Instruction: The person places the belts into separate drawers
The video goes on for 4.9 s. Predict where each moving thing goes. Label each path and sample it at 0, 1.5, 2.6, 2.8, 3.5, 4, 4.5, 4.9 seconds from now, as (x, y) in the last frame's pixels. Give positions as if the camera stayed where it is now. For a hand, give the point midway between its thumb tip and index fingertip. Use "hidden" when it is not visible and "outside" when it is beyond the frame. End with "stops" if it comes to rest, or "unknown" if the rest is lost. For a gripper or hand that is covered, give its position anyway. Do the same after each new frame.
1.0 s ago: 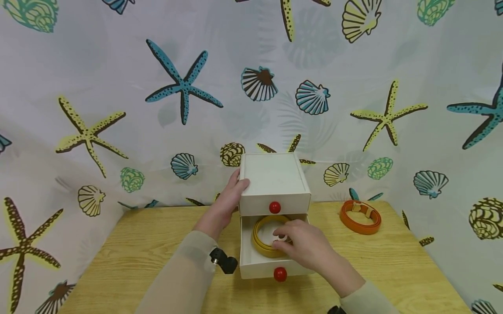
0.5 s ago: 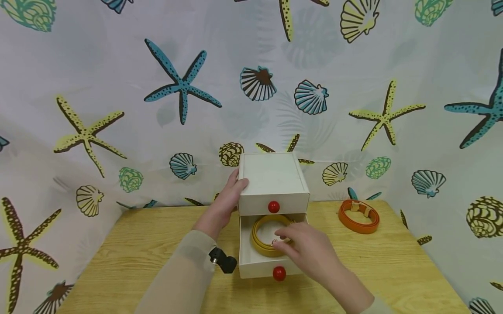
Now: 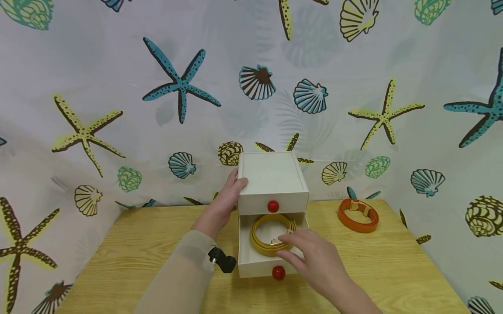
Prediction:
white drawer with red knob: (273, 260) (273, 260) (273, 260) (273, 260) (277, 260) (276, 259) (276, 253) (274, 247)
right hand: (263, 238) (267, 263) (265, 269) (264, 269) (263, 270) (261, 268) (260, 262) (260, 255)

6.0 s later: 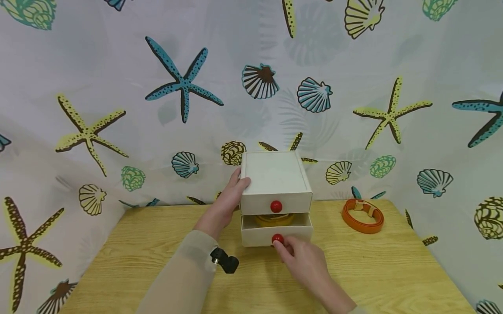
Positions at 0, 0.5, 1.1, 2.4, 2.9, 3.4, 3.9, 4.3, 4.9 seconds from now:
right hand: (262, 239) (262, 233) (262, 227) (262, 227) (262, 234) (262, 237) (260, 237) stops

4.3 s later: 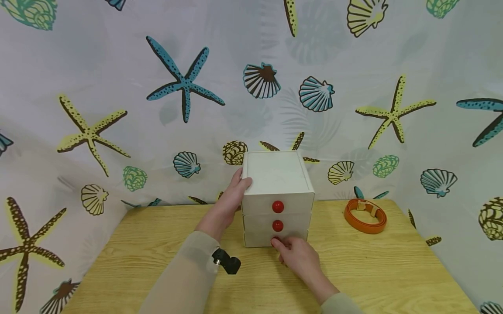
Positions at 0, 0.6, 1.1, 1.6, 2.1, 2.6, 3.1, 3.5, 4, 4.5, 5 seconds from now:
white drawer with red knob: (273, 239) (273, 239) (273, 240) (273, 240) (273, 241) (275, 243) (276, 247) (276, 250) (277, 253) (278, 257) (278, 261)
right hand: (261, 237) (260, 238) (260, 238) (260, 239) (259, 240) (260, 244) (260, 251) (261, 255) (262, 262) (264, 269) (264, 276)

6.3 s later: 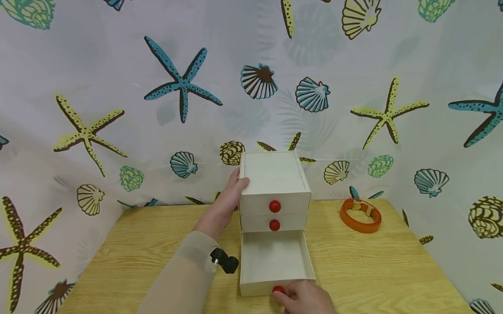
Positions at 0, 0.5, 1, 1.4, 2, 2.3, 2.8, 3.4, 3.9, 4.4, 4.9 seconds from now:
right hand: (263, 286) (266, 283) (284, 273) (296, 262) (306, 236) (314, 226) (320, 214) (328, 209) (330, 211) (331, 215) (331, 217)

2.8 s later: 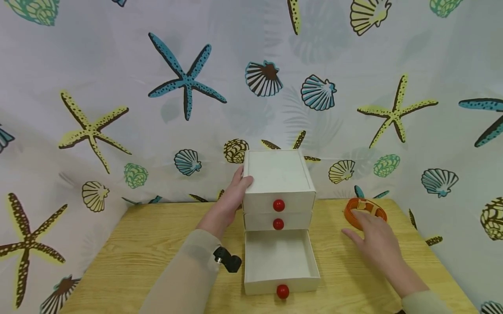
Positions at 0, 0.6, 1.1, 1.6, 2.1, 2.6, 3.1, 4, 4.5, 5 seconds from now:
right hand: (324, 214) (333, 209) (334, 211) (336, 214) (335, 217) (336, 218) (338, 218) (338, 218) (337, 219) (335, 221)

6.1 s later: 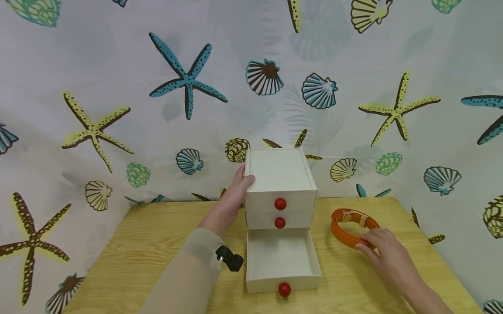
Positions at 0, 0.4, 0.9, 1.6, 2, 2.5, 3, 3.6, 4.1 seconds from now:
coiled orange belt: (355, 228) (353, 235) (346, 244) (324, 256) (309, 260) (294, 260) (287, 256) (283, 253) (281, 252)
right hand: (332, 233) (332, 241) (326, 251) (308, 262) (294, 264) (281, 262) (274, 257) (270, 253) (267, 251)

